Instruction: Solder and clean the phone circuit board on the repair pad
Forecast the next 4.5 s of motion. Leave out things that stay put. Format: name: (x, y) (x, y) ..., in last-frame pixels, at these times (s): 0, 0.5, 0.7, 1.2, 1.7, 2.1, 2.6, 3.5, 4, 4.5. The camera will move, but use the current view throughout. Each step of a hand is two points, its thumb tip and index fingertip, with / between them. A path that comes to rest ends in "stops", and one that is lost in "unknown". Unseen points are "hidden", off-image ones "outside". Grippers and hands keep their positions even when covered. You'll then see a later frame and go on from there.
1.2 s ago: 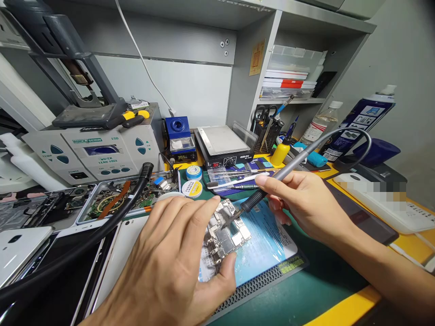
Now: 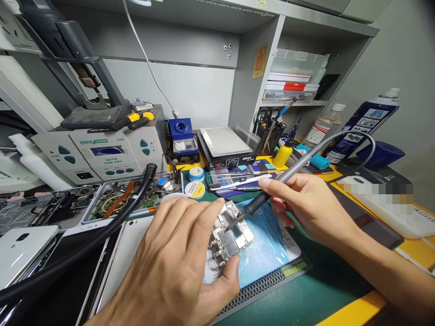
grey soldering iron: (281, 180) (286, 178) (294, 173) (300, 171) (302, 183) (305, 191) stops
right hand: (262, 187)/(281, 206) (267, 183)/(285, 203) (273, 174)/(290, 199) (278, 173)/(296, 197) (276, 189)/(282, 203) (282, 202)/(277, 203) (280, 200)/(275, 201) (282, 204)/(277, 202) stops

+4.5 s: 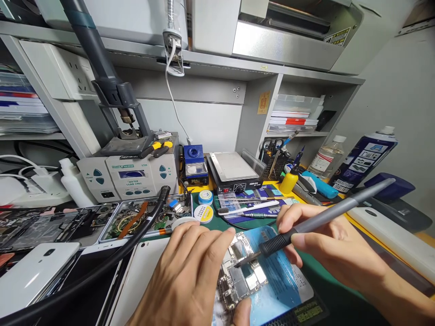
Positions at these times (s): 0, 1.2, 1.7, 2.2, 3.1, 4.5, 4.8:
phone circuit board: (240, 272) (240, 271) (240, 271) (240, 272) (236, 263) (237, 269) (237, 269)
grey soldering iron: (311, 225) (311, 227) (311, 231) (312, 233) (313, 209) (298, 221) (298, 221)
left hand: (237, 282)/(236, 234) (238, 283)/(238, 235) (236, 281)/(237, 235) (235, 281)/(236, 235) (221, 282)/(225, 224) (226, 287)/(225, 224) (225, 288)/(226, 224)
right hand: (289, 237)/(285, 235) (287, 238)/(281, 235) (289, 246)/(283, 242) (292, 248)/(285, 244) (299, 209)/(292, 216) (287, 231)/(276, 230) (285, 231)/(274, 230)

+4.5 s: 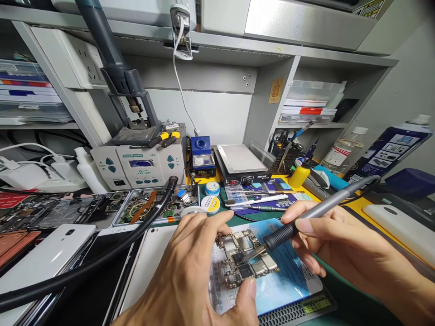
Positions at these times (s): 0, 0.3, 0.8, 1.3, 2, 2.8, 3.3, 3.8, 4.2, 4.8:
grey soldering iron: (312, 214) (311, 214) (311, 213) (311, 213) (313, 212) (320, 208) (325, 210) (341, 213) (339, 218) (337, 226)
left hand: (233, 274)/(233, 214) (232, 274)/(234, 213) (232, 276)/(234, 215) (231, 275)/(233, 214) (235, 272)/(235, 215) (237, 270)/(240, 225) (236, 266)/(239, 223) (232, 261)/(232, 235) (238, 261)/(232, 231) (236, 262)/(228, 221)
right hand: (300, 223)/(287, 222) (297, 223)/(285, 222) (298, 222)/(286, 221) (300, 223)/(287, 222) (300, 219)/(289, 219) (308, 207)/(301, 213) (312, 216)/(300, 215) (329, 199)/(319, 208) (326, 225)/(313, 221) (317, 247)/(306, 235)

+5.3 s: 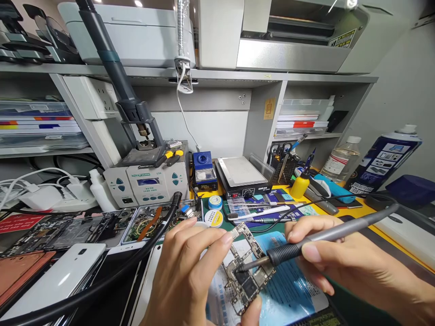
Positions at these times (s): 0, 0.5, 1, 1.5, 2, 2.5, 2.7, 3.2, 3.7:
phone circuit board: (245, 267) (244, 266) (242, 264) (241, 264) (243, 264) (227, 241) (202, 218) (211, 222) (218, 233)
grey soldering iron: (321, 237) (319, 235) (319, 235) (319, 233) (326, 220) (325, 202) (326, 200) (325, 204) (325, 208)
left hand: (239, 277)/(228, 239) (244, 272)/(232, 238) (237, 278)/(229, 239) (235, 271)/(227, 238) (231, 273)/(227, 236) (222, 255)/(198, 208) (184, 212)/(197, 205) (191, 217)/(216, 216) (199, 224)/(230, 228)
right hand: (303, 249)/(294, 243) (302, 248)/(292, 242) (301, 245)/(291, 241) (299, 244)/(293, 240) (308, 215)/(299, 220) (316, 195)/(331, 209) (315, 194)/(329, 203) (313, 198)/(313, 204) (310, 202)/(309, 213)

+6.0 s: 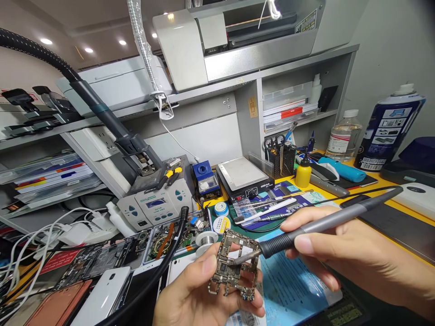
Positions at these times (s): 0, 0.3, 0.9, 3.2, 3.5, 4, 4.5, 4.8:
phone circuit board: (236, 263) (236, 263) (236, 264) (237, 269) (252, 280) (245, 273) stops
grey soldering iron: (315, 226) (314, 227) (315, 227) (325, 206) (331, 202) (300, 225) (297, 225) (297, 226)
left hand: (219, 256)/(243, 253) (216, 258)/(242, 251) (215, 258)/(243, 252) (218, 265)/(244, 252) (254, 310)/(235, 240) (251, 296)/(244, 246) (245, 290)/(240, 247) (245, 290)/(240, 247)
right hand: (295, 243)/(283, 230) (299, 244)/(283, 229) (295, 241)/(281, 229) (312, 206)/(311, 214) (314, 199)/(314, 206) (282, 240)/(284, 243) (278, 239)/(281, 242) (276, 241)/(278, 244)

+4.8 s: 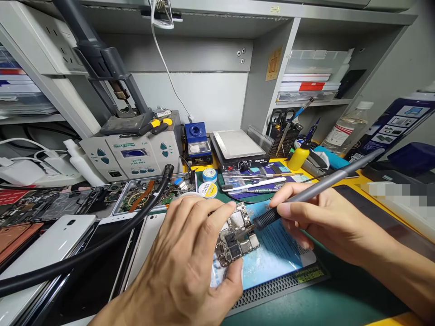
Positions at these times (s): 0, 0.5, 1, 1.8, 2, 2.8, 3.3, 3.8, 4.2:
right hand: (275, 207)/(275, 211) (276, 205)/(275, 208) (277, 210)/(275, 212) (280, 213)/(277, 212) (281, 209)/(278, 210) (286, 211)/(282, 211) (280, 212)/(278, 213) (279, 214)/(279, 215) (278, 210)/(277, 211)

